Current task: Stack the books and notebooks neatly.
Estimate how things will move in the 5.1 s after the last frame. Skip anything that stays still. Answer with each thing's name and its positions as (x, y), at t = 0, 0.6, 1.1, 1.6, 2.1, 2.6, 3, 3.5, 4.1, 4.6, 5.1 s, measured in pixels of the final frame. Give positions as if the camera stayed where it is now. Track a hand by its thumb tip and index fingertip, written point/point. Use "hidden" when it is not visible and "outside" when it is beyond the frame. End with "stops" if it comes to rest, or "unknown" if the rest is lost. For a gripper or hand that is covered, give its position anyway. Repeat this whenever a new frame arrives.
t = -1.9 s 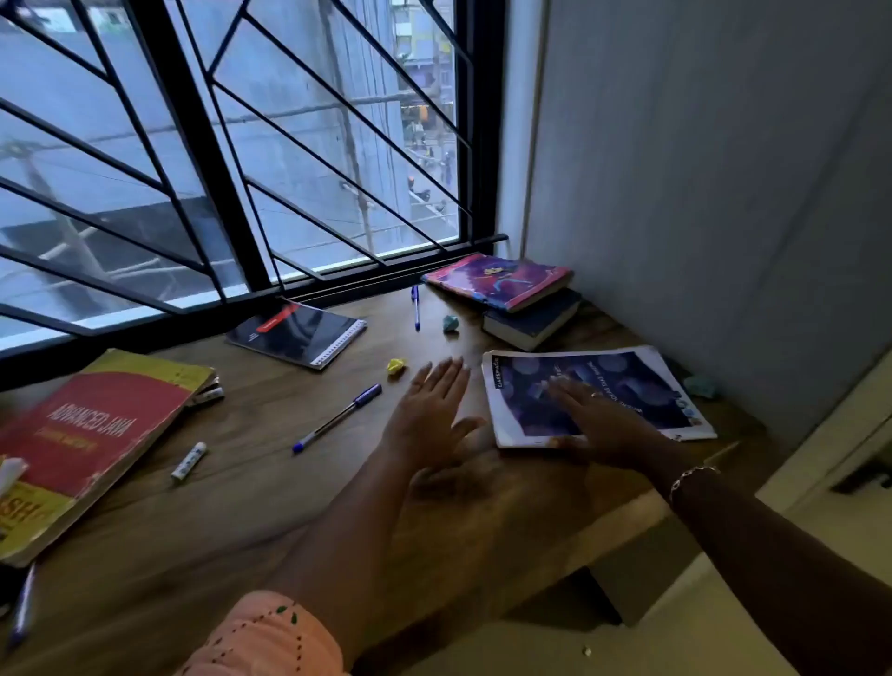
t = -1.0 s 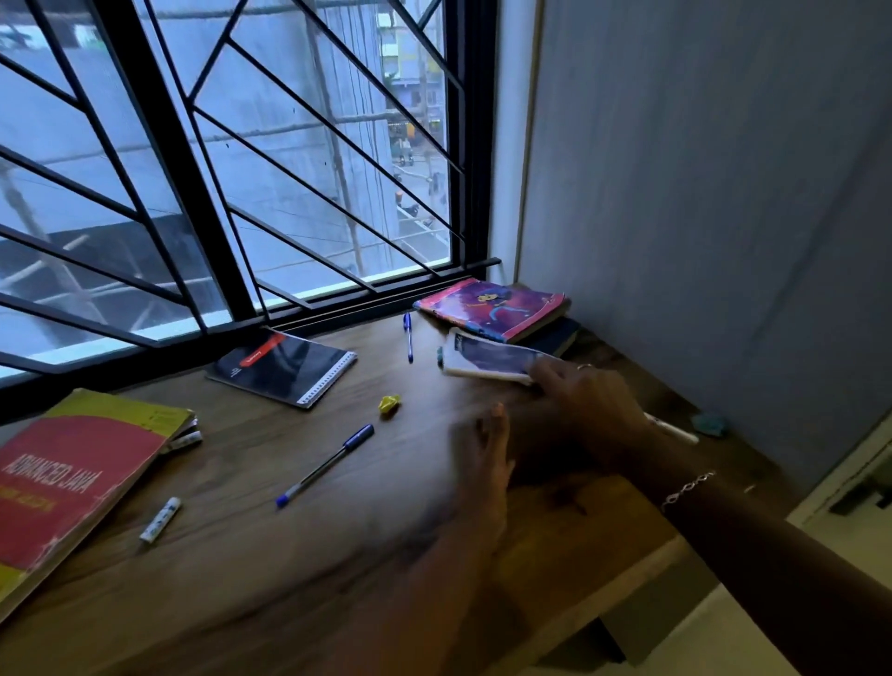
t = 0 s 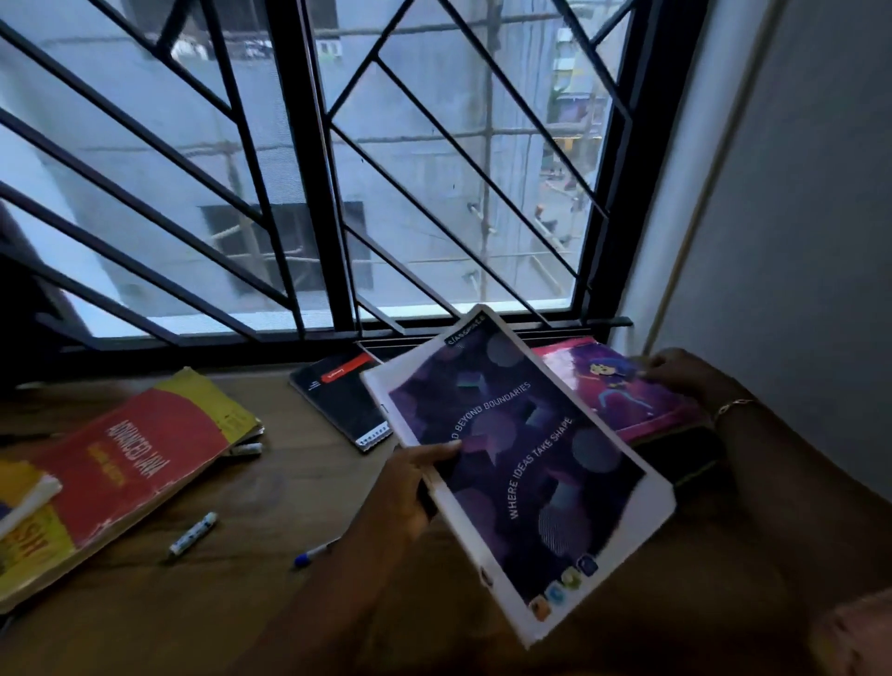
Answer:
purple patterned notebook with white border: (516, 467) (521, 457) (505, 412) (365, 478) (274, 487) (291, 490) (365, 490) (510, 577) (570, 609) (584, 629) (600, 674)
pink cartoon notebook: (613, 390) (612, 375) (585, 306) (493, 466) (406, 452) (408, 455) hidden hidden hidden hidden hidden
black spiral notebook with red label: (339, 393) (339, 393) (339, 393) (348, 387) (357, 380) (364, 377) (392, 323) (440, 465) (518, 491) (534, 513) (519, 564)
thick dark blue book: (683, 453) (683, 453) (683, 453) (683, 453) (683, 453) (683, 453) (683, 453) (683, 453) (644, 448) (642, 442) (612, 482)
left hand: (470, 453)/(481, 445) (470, 435)/(484, 430) (472, 396)/(471, 379) (285, 460)/(319, 440) (204, 470)/(242, 445) (220, 475)/(239, 464) (301, 465)/(320, 461) (426, 460)/(423, 446) (501, 477)/(493, 476) (516, 503)/(502, 489) (485, 480)/(505, 498)
right hand: (637, 381)/(643, 380) (630, 357)/(645, 362) (622, 317)/(617, 310) (429, 364)/(420, 384) (379, 406)/(419, 389) (407, 379)/(415, 372) (465, 346)/(467, 342) (514, 460)/(514, 458) (651, 435)/(671, 440) (666, 424)/(673, 432) (597, 380)/(594, 400)

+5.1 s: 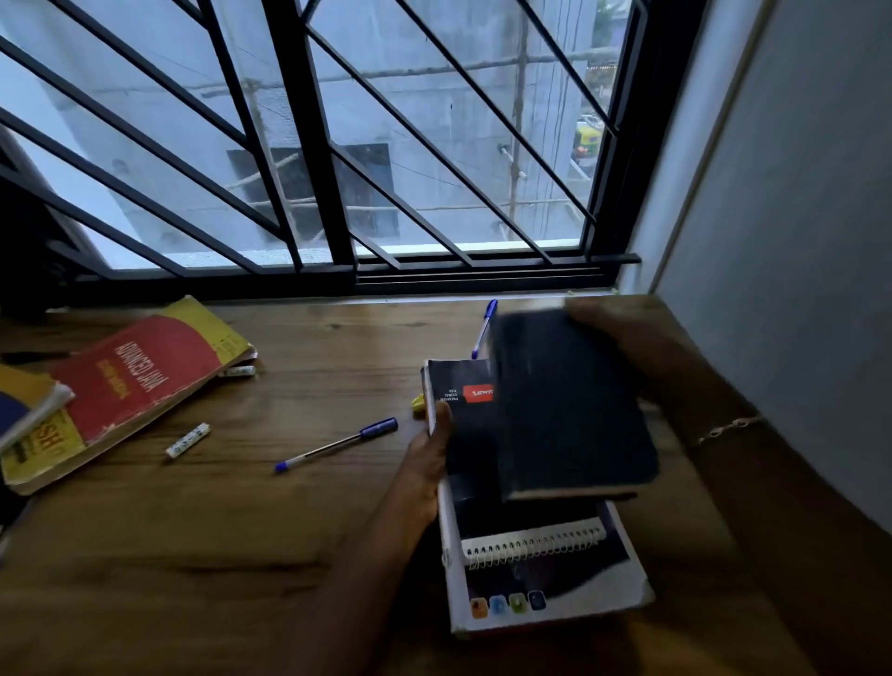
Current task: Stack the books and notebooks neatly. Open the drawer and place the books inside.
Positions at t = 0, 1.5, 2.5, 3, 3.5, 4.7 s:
purple patterned notebook with white border: (551, 581) (533, 640) (529, 656) stops
black spiral notebook with red label: (481, 481) (522, 600) (514, 609) stops
thick dark blue book: (569, 404) (512, 485) (511, 500) stops
left hand: (451, 402)/(475, 422) (463, 527)/(425, 508) outside outside outside outside
right hand: (564, 302)/(560, 323) (532, 495)/(563, 451) outside outside outside outside

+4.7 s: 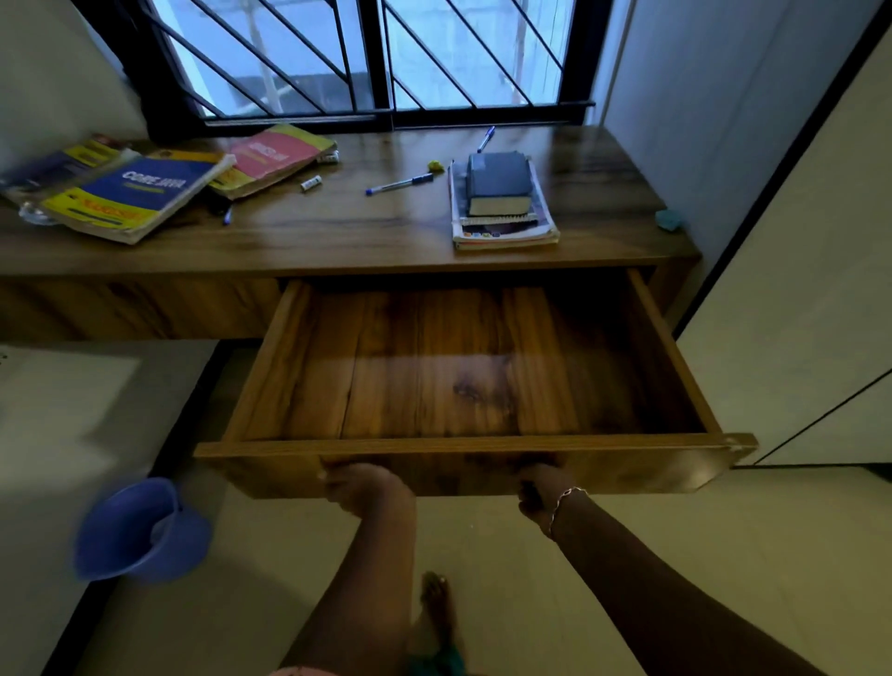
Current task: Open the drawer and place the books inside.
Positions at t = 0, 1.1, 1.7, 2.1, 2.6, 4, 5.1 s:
purple patterned notebook with white border: (505, 231) (505, 231) (503, 236) (509, 246) (511, 283) (431, 379) (415, 273)
black spiral notebook with red label: (499, 219) (499, 219) (497, 219) (499, 227) (497, 261) (294, 380) (283, 399)
thick dark blue book: (498, 181) (498, 181) (499, 181) (499, 189) (496, 219) (357, 373) (343, 401)
wooden desk drawer: (477, 418) (477, 356) stops
left hand: (326, 464)/(332, 474) (440, 208)/(421, 215) (469, 169)/(451, 209) (473, 176)/(454, 210) (480, 222)/(455, 253) (397, 348)/(387, 367) (413, 451)/(392, 372)
right hand: (508, 479)/(516, 473) (533, 231)/(536, 232) (537, 174)/(540, 191) (508, 174)/(525, 204) (509, 216)/(517, 238) (387, 368)/(382, 354) (390, 391)/(389, 361)

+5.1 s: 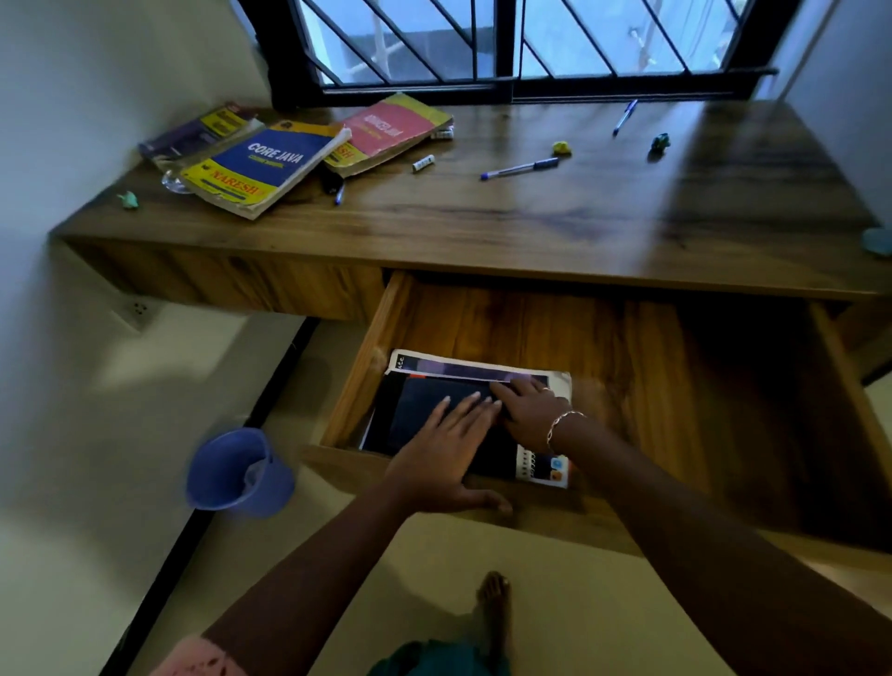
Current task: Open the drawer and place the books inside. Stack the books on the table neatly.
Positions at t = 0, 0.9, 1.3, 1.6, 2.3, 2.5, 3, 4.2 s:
wooden desk drawer: (613, 460) (604, 396) (591, 325) (583, 286) (523, 233) (523, 233) (523, 233) hidden
blue and yellow Core Java book: (262, 164) (262, 164) (262, 164) (262, 164) (262, 164) (262, 164) (262, 164) (286, 197)
left hand: (519, 504)/(498, 398) (540, 393)/(521, 313) (543, 321)/(521, 259) (541, 311)/(529, 262) (528, 271)/(527, 239) (499, 245)/(497, 222) (405, 175)/(392, 159) (267, 149)/(254, 147)
right hand: (491, 414)/(492, 377) (543, 380)/(557, 328) (544, 320)/(567, 260) (546, 294)/(567, 265) (536, 244)/(549, 246) (504, 223)/(524, 217) (412, 184)/(422, 159) (381, 151)/(397, 159)

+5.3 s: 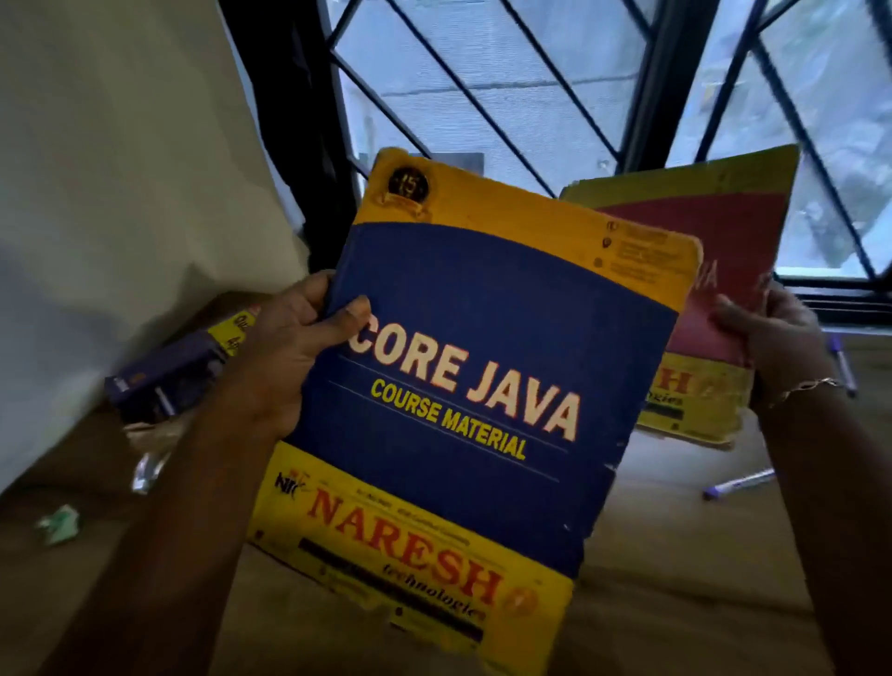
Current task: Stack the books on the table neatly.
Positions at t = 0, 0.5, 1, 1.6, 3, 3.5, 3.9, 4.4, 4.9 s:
blue and yellow Core Java book: (467, 411) (605, 475) (499, 501) (484, 603) stops
red and yellow Advanced Java book: (711, 279) outside (628, 450) (564, 483) (610, 455) stops
purple Quantitative Aptitude book: (181, 374) (181, 374) (181, 374) (181, 374) (210, 364) (221, 369) (225, 310) (362, 283) (587, 444)
left hand: (379, 305)/(391, 278) (533, 408)/(526, 405) (489, 404)/(517, 432) (506, 433)/(479, 417) (206, 372)/(184, 347) (217, 340)/(197, 334) (216, 266)/(193, 260) (321, 236)/(309, 252) (508, 402)/(492, 414)
right hand: (717, 298)/(731, 279) outside (699, 418)/(703, 412) (653, 478)/(673, 461) (247, 375)/(244, 372) (245, 377)/(247, 366) (258, 366)/(255, 353) (417, 289)/(429, 276) (614, 404)/(608, 406)

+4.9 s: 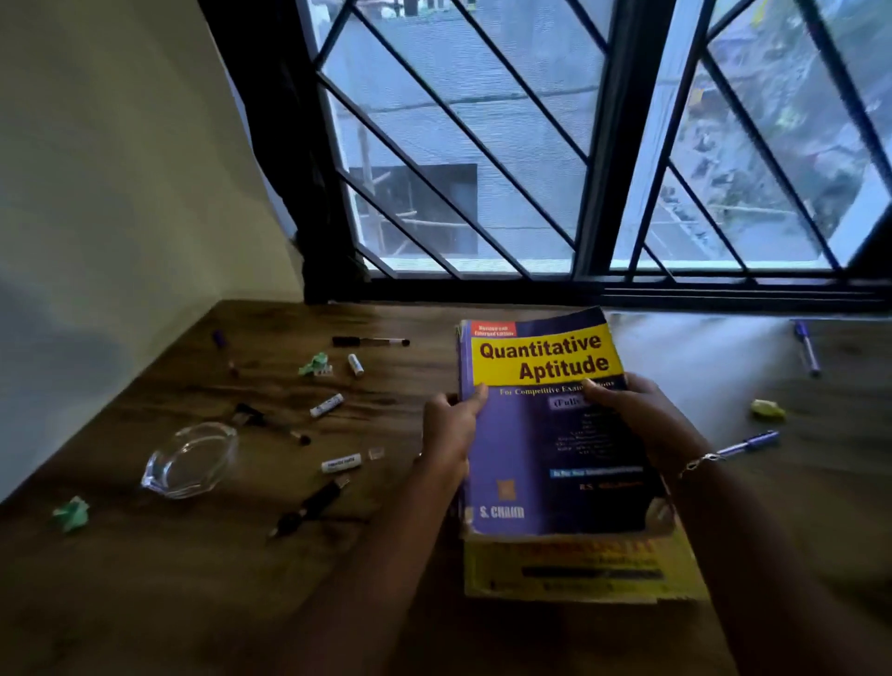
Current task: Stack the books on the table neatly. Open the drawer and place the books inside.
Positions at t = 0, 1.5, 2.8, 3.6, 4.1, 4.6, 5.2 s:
blue and yellow Core Java book: (578, 594) (590, 591) outside outside stops
red and yellow Advanced Java book: (578, 563) (595, 572) outside outside stops
purple Quantitative Aptitude book: (557, 422) (571, 451) outside outside stops
left hand: (485, 388)/(471, 398) (523, 411)/(487, 415) outside/(835, 492) outside/(857, 558) outside outside outside
right hand: (581, 384)/(575, 386) (621, 451)/(607, 454) outside outside outside outside outside

